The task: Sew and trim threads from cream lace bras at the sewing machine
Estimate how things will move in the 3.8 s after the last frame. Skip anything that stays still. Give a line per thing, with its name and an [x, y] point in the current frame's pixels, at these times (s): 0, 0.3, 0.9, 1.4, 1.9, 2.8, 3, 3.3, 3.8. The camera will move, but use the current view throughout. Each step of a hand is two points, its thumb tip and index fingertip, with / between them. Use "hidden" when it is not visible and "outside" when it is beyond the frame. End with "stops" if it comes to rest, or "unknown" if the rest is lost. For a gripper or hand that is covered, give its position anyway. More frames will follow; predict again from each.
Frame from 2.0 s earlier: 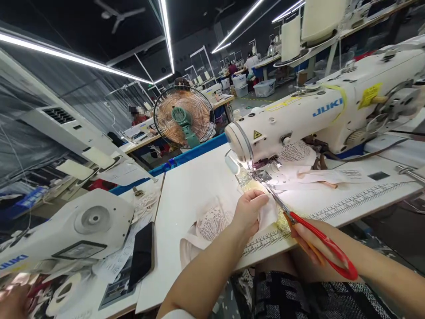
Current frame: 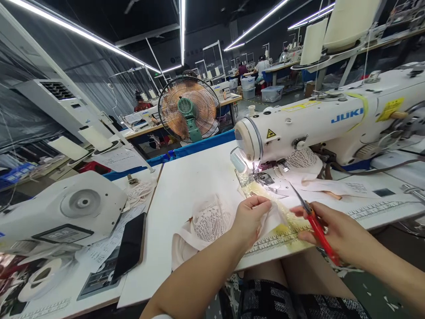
red and orange scissors: [312, 217] [291, 213] [301, 214] [294, 215] [302, 219] [305, 222] [303, 223] [304, 225] [303, 227]
cream lace bra: [222, 227] [225, 222] [233, 225] [229, 224] [240, 231] [235, 226] stops
left hand: [276, 204]/[269, 206] [279, 206]/[270, 206] [277, 217]/[277, 218] [276, 216]/[276, 216] [272, 217]/[268, 209] [274, 207]/[267, 209] [277, 207]/[272, 210] stops
right hand: [291, 226]/[300, 220] [274, 219]/[280, 211] [291, 220]/[299, 220] [281, 220]/[292, 219] [296, 236]/[307, 231] [294, 234]/[305, 229] [293, 235]/[306, 228] [295, 237]/[307, 229] [295, 239]/[307, 228]

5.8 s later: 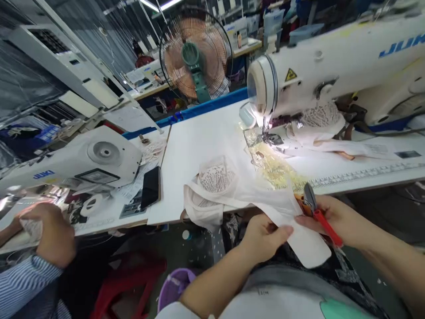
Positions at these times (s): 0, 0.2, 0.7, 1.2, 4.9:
red and orange scissors: [316, 211] [314, 212] [317, 212] [316, 228] outside
cream lace bra: [242, 188] [242, 193] [248, 195] [243, 197] [315, 206]
left hand: [296, 230]/[299, 227] [299, 236]/[297, 238] [297, 238]/[293, 231] [292, 242]/[292, 236] [281, 182]/[293, 173]
right hand: [293, 224]/[301, 221] [292, 228]/[299, 222] [298, 229]/[304, 220] [299, 244]/[305, 238] [423, 211]/[395, 197]

